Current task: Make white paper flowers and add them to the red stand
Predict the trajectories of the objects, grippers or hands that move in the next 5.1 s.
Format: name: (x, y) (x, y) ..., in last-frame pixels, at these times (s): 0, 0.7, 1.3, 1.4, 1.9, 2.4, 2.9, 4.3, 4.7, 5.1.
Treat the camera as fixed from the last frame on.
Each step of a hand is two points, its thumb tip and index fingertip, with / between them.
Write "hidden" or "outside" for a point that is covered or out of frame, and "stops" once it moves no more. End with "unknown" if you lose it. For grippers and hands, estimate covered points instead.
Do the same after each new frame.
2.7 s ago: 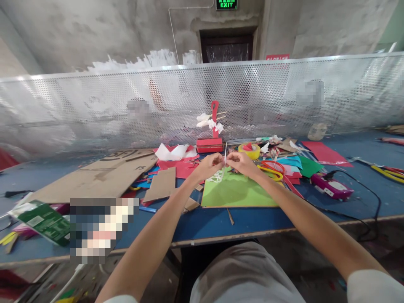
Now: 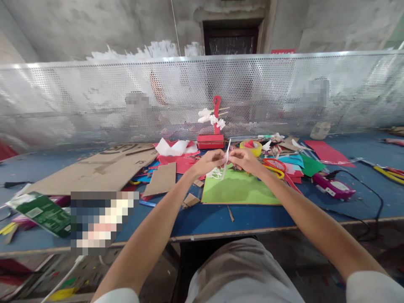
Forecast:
white paper strip: (227, 157) (228, 155) (226, 156) (226, 156) (226, 157) (226, 158) (223, 153) (222, 156) (207, 157) (208, 150)
white paper strip: hidden hidden hidden hidden hidden hidden hidden hidden (243, 152) (256, 145)
left hand: (230, 161)/(226, 161) (229, 161)/(225, 162) (224, 161)/(223, 162) (223, 161)/(223, 163) (224, 160)/(223, 162) (229, 161)/(224, 161) (222, 160)/(223, 159) (211, 156)/(214, 155) (203, 150)/(205, 151) (209, 146)/(208, 150)
right hand: (227, 158)/(229, 163) (228, 160)/(229, 163) (228, 160)/(228, 163) (228, 160)/(229, 162) (229, 159)/(230, 161) (228, 159)/(229, 161) (226, 159)/(229, 160) (234, 158)/(234, 156) (247, 146)/(248, 147) (254, 140)/(254, 140)

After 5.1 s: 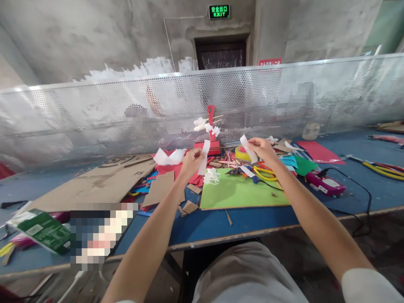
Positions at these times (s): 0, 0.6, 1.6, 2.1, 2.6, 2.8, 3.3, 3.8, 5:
white paper strip: (205, 157) (215, 161) (217, 167) (223, 170) (225, 168) (225, 167) (227, 159) (227, 158) (219, 164)
white paper strip: (249, 149) (252, 165) stops
left hand: (205, 153)/(204, 157) (216, 159)/(215, 160) (224, 172)/(224, 163) (222, 171)/(223, 170) (221, 173)/(222, 173) (222, 173)/(222, 172) (223, 170)/(223, 165) (224, 169)/(228, 167) (217, 162)/(219, 159)
right hand: (247, 145)/(247, 145) (249, 158)/(248, 153) (224, 170)/(223, 169) (223, 179)/(221, 171) (224, 167)/(221, 169) (224, 166)/(222, 166) (225, 161)/(226, 160) (225, 162)/(225, 159) (220, 168)/(220, 161)

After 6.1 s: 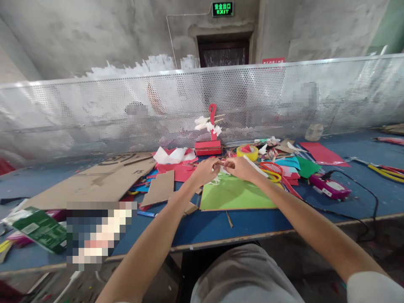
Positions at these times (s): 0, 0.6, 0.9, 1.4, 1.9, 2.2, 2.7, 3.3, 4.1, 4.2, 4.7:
right hand: (226, 169)/(224, 168) (224, 175)/(220, 167) (225, 169)/(223, 168) (222, 166)/(221, 165) (222, 165)/(221, 165) (223, 164)/(224, 166) (223, 164)/(224, 167) (223, 162)/(232, 172) (224, 167)/(221, 165) stops

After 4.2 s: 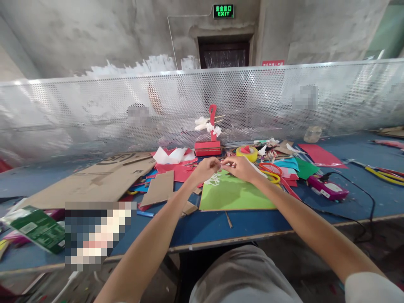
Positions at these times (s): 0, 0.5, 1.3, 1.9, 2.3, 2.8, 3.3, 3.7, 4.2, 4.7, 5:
right hand: (223, 167)/(221, 166) (223, 167)/(221, 165) (224, 161)/(227, 168) (223, 164)/(221, 163) (223, 163)/(224, 164) (222, 167)/(222, 166) (223, 164)/(223, 165) (223, 165)/(223, 167) (227, 158)/(233, 170) (225, 164)/(224, 165) (226, 162)/(227, 166)

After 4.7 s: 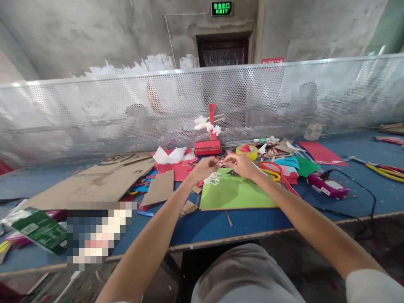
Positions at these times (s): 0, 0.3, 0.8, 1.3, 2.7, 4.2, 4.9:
white paper strip: (222, 162) (221, 162) (223, 162) (210, 167) (220, 161) (220, 165) (220, 166)
white paper strip: hidden hidden hidden (241, 161) (239, 173) (243, 178) (243, 178)
left hand: (221, 165)/(219, 167) (221, 165)/(219, 167) (220, 165)/(219, 167) (208, 168)/(210, 169) (225, 166)/(222, 153) (224, 166)/(222, 170) (226, 171)/(223, 173)
right hand: (225, 163)/(224, 163) (226, 161)/(226, 164) (225, 159)/(231, 170) (242, 160)/(245, 160) (227, 164)/(225, 164) stops

